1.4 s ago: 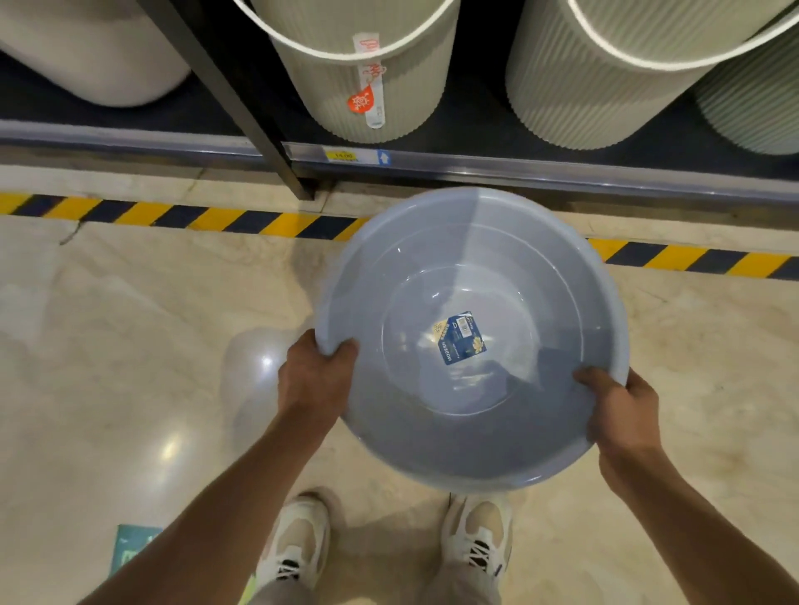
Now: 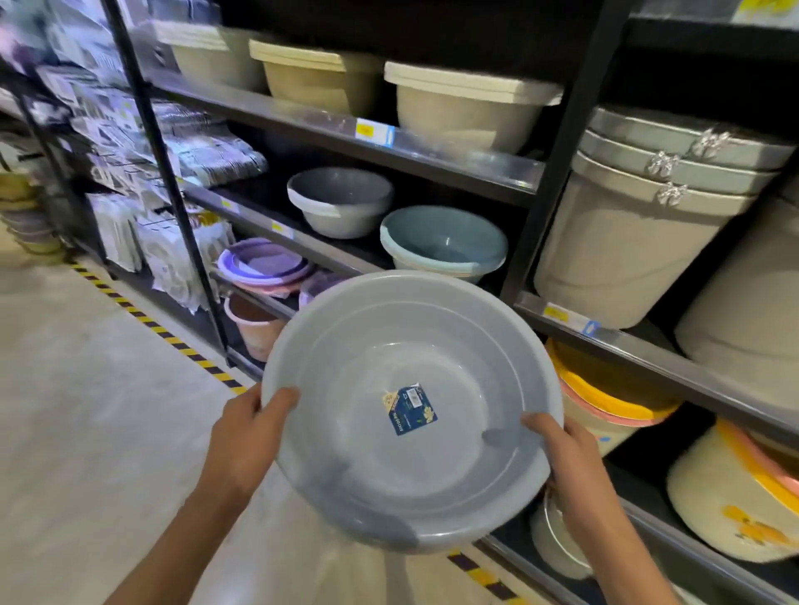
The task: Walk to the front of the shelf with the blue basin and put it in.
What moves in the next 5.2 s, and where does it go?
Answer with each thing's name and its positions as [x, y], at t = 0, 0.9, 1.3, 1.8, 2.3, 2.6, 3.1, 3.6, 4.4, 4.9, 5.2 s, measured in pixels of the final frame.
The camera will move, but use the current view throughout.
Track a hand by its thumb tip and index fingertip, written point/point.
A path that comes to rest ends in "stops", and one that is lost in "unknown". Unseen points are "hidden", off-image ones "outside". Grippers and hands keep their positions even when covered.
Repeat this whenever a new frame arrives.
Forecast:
stack of blue and pink plastic basins: [412, 409] [217, 272] [209, 215] [182, 191] [189, 168] [206, 163] [224, 163] [239, 167] stops
left hand: [292, 392]/[299, 404] [105, 263]/[122, 281] [116, 209]/[128, 223] [112, 181]/[122, 196] [142, 154]/[147, 169] [165, 149]/[172, 153] [193, 147]/[199, 154] [207, 148]/[215, 161] [205, 153]/[213, 164] [204, 153]/[212, 164] [212, 153]/[219, 169]
right hand: [522, 415]/[519, 407] [303, 256]/[304, 259] [276, 202]/[276, 213] [239, 181]/[240, 187] [229, 168]/[235, 173] [242, 167]/[248, 167] [250, 157]/[263, 177] [269, 162]/[281, 173] [256, 176]/[271, 192] [257, 176]/[267, 191] [257, 168]/[272, 186]

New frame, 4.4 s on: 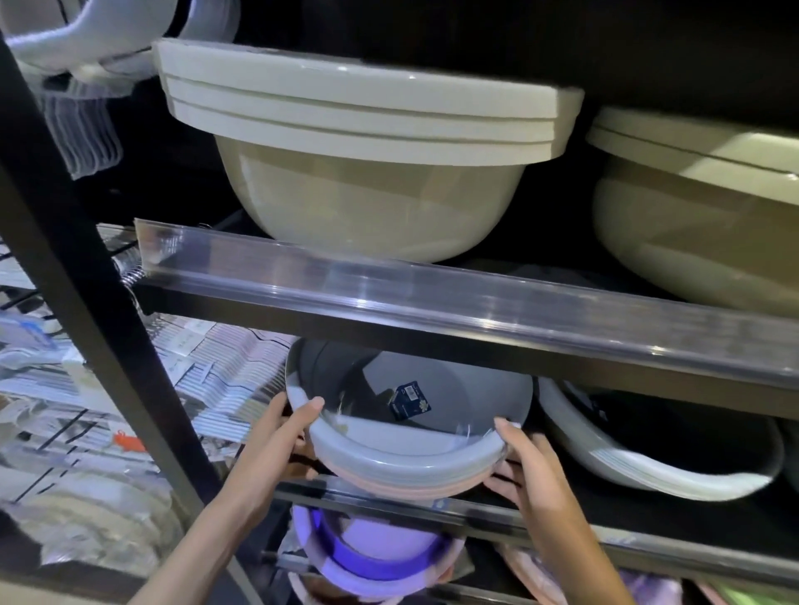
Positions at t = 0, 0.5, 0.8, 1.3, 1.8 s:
stack of blue and pink plastic basins: [408, 412] [408, 411] [410, 397] [410, 389] [410, 388]
left hand: [322, 401]/[324, 406] [319, 400]/[320, 404] [323, 385]/[319, 400] [328, 375]/[326, 384] [327, 371]/[326, 392]
right hand: [493, 426]/[497, 430] [491, 423]/[492, 434] [495, 409]/[488, 414] [494, 396]/[494, 395] [498, 392]/[505, 389]

